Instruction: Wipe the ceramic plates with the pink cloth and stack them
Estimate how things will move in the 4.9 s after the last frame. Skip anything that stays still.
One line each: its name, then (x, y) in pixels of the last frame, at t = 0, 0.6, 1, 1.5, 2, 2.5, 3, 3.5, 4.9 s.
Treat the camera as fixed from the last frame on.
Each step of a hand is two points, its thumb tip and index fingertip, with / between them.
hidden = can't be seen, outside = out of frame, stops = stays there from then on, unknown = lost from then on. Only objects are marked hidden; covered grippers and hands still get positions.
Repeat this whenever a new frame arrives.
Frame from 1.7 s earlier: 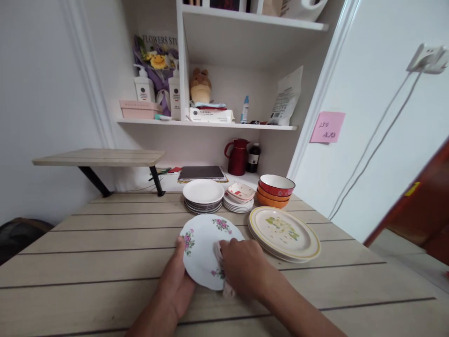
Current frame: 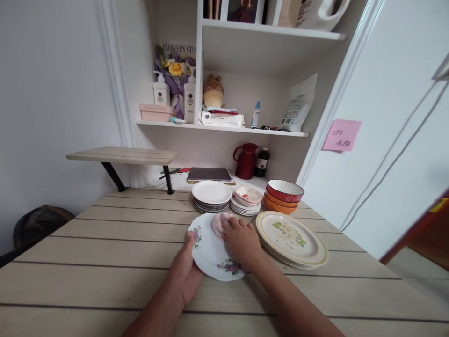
white plate with pink flowers: (216, 248) (220, 251) (216, 246) (221, 251) (216, 249) (219, 251) (211, 231) (193, 239) (286, 235)
pink cloth: (220, 226) (197, 234) (233, 252) (207, 235) (228, 263) (224, 228) (204, 256) (240, 261) (249, 278)
left hand: (198, 232)/(209, 228) (189, 230)/(210, 226) (196, 232)/(210, 231) (202, 231)/(214, 229) (204, 233)/(215, 233) (206, 234)/(212, 230) (200, 238)/(201, 228) (183, 244)/(179, 233) (271, 225)/(269, 223)
right hand: (225, 235)/(221, 227) (204, 246)/(199, 237) (235, 251)/(233, 246) (208, 239)/(206, 229) (229, 257)/(232, 256) (228, 229)/(227, 219) (207, 254)/(205, 242) (250, 269)/(240, 254) (312, 237)/(312, 237)

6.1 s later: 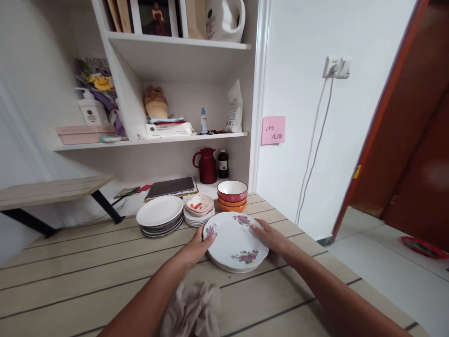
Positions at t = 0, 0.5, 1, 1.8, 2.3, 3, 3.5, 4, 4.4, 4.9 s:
pink cloth: (192, 310) outside (234, 305) (241, 312) stops
left hand: (218, 234)/(211, 224) (165, 249)/(172, 246) (136, 266)/(142, 258) (135, 276)/(128, 251) (124, 284)/(113, 262) (126, 288)/(109, 261) (123, 288)/(112, 260) (124, 287)/(112, 258) (117, 288)/(111, 258) (107, 291)/(87, 267)
right hand: (252, 226)/(253, 224) (203, 324)/(191, 277) (261, 319)/(227, 300) (180, 270)/(181, 238) (197, 257)/(200, 224) (200, 257)/(201, 224) (200, 255)/(203, 223) (200, 255)/(203, 223) (200, 255)/(202, 223) (198, 256)/(199, 222)

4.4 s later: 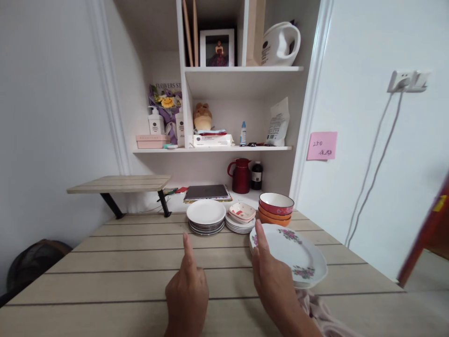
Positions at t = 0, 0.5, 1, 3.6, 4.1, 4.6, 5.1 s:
white plate with pink flowers: (289, 252) (289, 252) (289, 252) (210, 273) (127, 260) (125, 234) (113, 245)
stack of large cream plates: hidden hidden hidden (217, 310) (139, 287) (131, 259) (133, 260)
left hand: (191, 265)/(186, 239) (188, 264)/(187, 239) (187, 263)/(181, 238) (197, 267)/(198, 259) (126, 260)/(128, 255) (118, 237)/(120, 235) (108, 234)/(108, 236)
right hand: (257, 255)/(260, 225) (256, 255)/(257, 224) (254, 253)/(256, 224) (237, 267)/(232, 251) (159, 253)/(170, 234) (154, 231)/(157, 218) (179, 233)/(172, 220)

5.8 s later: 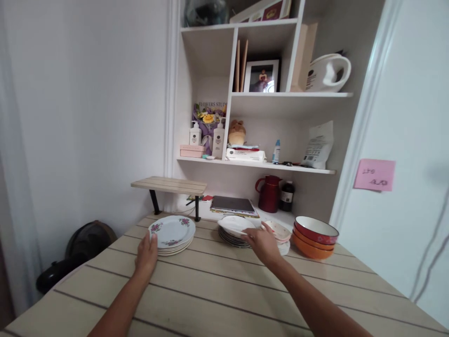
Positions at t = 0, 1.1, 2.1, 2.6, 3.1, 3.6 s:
plain white plate: (237, 226) (178, 228) stops
stack of dark-rimmed plates: (233, 239) (233, 239) (239, 231) (234, 241) (233, 272) (237, 274)
right hand: (243, 234)/(243, 239) (177, 243)/(177, 243) (236, 212)/(236, 214) (226, 224)/(232, 224) (227, 247)/(232, 246) (249, 248)/(251, 265)

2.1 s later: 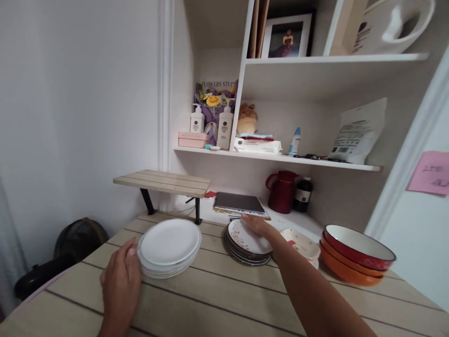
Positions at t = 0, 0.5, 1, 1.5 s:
stack of dark-rimmed plates: (248, 241) (242, 257) (247, 326) outside
left hand: (132, 252)/(135, 242) (121, 257)/(129, 241) (181, 297)/(188, 291) (234, 312)/(223, 295)
right hand: (244, 215)/(243, 217) (232, 232)/(239, 230) (234, 268)/(240, 263) (266, 272)/(267, 294)

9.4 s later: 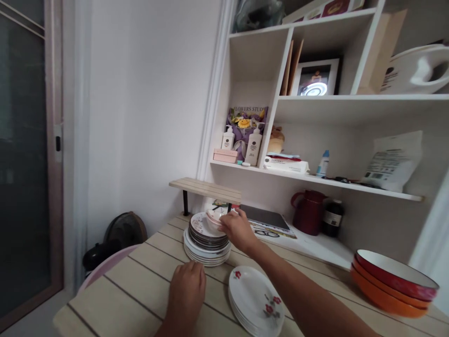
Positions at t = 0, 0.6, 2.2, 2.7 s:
stack of red and orange bowls: (391, 283) (391, 283) (391, 283) (388, 273)
right hand: (220, 227)/(222, 230) (253, 227)/(250, 222) outside (407, 288)/(396, 283)

